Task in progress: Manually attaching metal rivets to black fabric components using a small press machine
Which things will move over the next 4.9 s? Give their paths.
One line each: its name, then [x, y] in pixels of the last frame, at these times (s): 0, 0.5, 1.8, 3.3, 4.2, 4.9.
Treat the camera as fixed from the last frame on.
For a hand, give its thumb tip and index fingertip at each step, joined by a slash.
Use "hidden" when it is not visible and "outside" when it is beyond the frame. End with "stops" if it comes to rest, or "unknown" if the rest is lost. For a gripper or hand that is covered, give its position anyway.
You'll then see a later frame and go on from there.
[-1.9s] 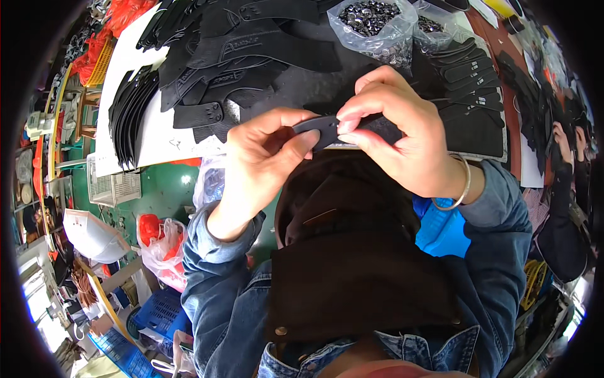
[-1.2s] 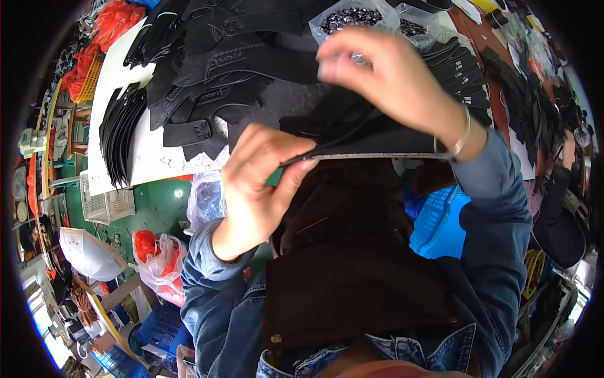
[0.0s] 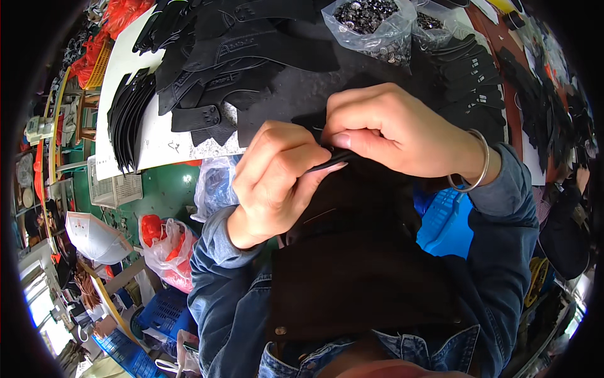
black leather shoe upper piece: [335, 159] [331, 162] [338, 140] [326, 154] [340, 176] [120, 92]
left hand: [334, 161]/[324, 152] [335, 169]/[322, 154] [322, 145]/[315, 136] [326, 147]/[310, 139] [351, 179]/[331, 160] [133, 61]/[119, 63]
right hand: [338, 149]/[343, 142] [332, 188]/[338, 146] [427, 17]/[425, 13] [350, 23]/[355, 18] [343, 170]/[351, 154] [344, 141]/[322, 69]

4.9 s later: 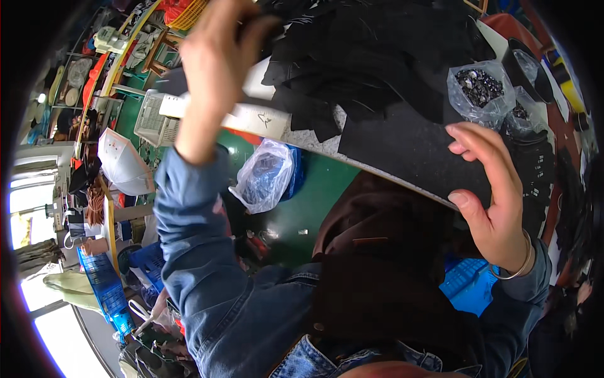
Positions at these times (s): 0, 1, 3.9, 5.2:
black leather shoe upper piece: hidden [421, 98] [451, 173] [427, 201]
left hand: [273, 22]/[260, 15] [380, 129]/[365, 114] [405, 183]/[416, 171] [426, 202]/[423, 188]
right hand: [448, 193]/[456, 132] [536, 201]/[541, 190] [477, 81]/[480, 74] [434, 191]/[434, 185]

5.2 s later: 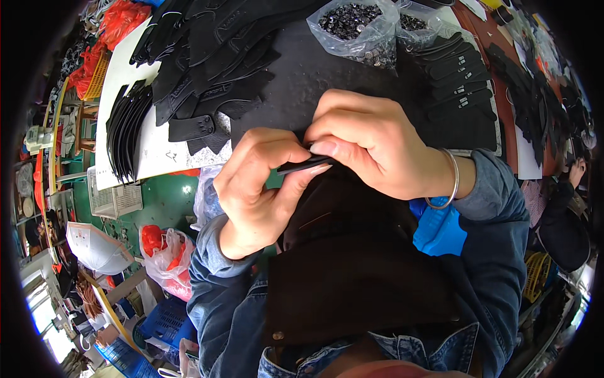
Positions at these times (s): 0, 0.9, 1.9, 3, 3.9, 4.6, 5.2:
black leather shoe upper piece: [316, 163] [314, 160] [315, 133] [312, 146] [314, 172] [317, 178] [318, 179]
left hand: [321, 163]/[301, 152] [319, 159]/[302, 151] [306, 146]/[292, 142] [314, 163]/[296, 148] [318, 168]/[307, 156] [320, 174]/[309, 165] [320, 175]/[309, 164]
right hand: [313, 149]/[316, 143] [313, 181]/[328, 148] [403, 18]/[408, 16] [340, 134]/[362, 125] [336, 15]/[340, 9] [353, 13]/[364, 10] [348, 15]/[346, 13]

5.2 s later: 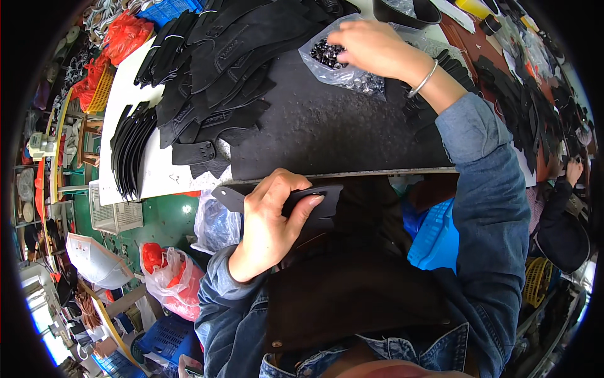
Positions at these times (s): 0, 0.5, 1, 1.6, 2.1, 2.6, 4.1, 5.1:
black leather shoe upper piece: [313, 200] [311, 195] [331, 207] [321, 205] [124, 123] [219, 60] hidden hidden
black leather shoe upper piece: hidden hidden hidden hidden hidden hidden [302, 137] [318, 160]
left hand: [315, 197]/[305, 187] [315, 187]/[301, 180] [330, 213]/[319, 199] [334, 209]/[320, 197] [128, 103]/[119, 105] [208, 77]/[198, 58] [275, 179]/[290, 153] [288, 166]/[288, 150]
right hand: [340, 42]/[339, 39] [337, 89]/[343, 89] [328, 190]/[343, 187] [331, 230]/[342, 200] [321, 192]/[298, 129] [379, 150]/[363, 112] [339, 104]/[335, 94] [346, 133]/[339, 118]

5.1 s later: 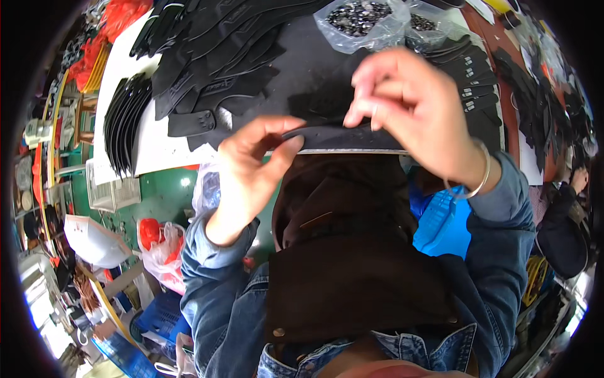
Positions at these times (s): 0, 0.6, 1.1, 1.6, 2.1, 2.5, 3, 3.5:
black leather shoe upper piece: [330, 135] [314, 151] [356, 126] [353, 129] [327, 156] [323, 165] [288, 136] [320, 143]
left hand: [296, 140]/[296, 122] [317, 164]/[316, 136] [312, 162]/[306, 150] [324, 170]/[317, 160] [325, 161]/[311, 150] [325, 170]/[311, 158] [198, 154]/[174, 143] [298, 157]/[287, 148]
right hand: [365, 106]/[359, 89] [329, 153]/[340, 135] [354, 18]/[352, 9] [362, 4]/[356, 3] [319, 143]/[325, 136] [322, 193]/[323, 148] [370, 137]/[369, 121] [422, 24]/[421, 19]

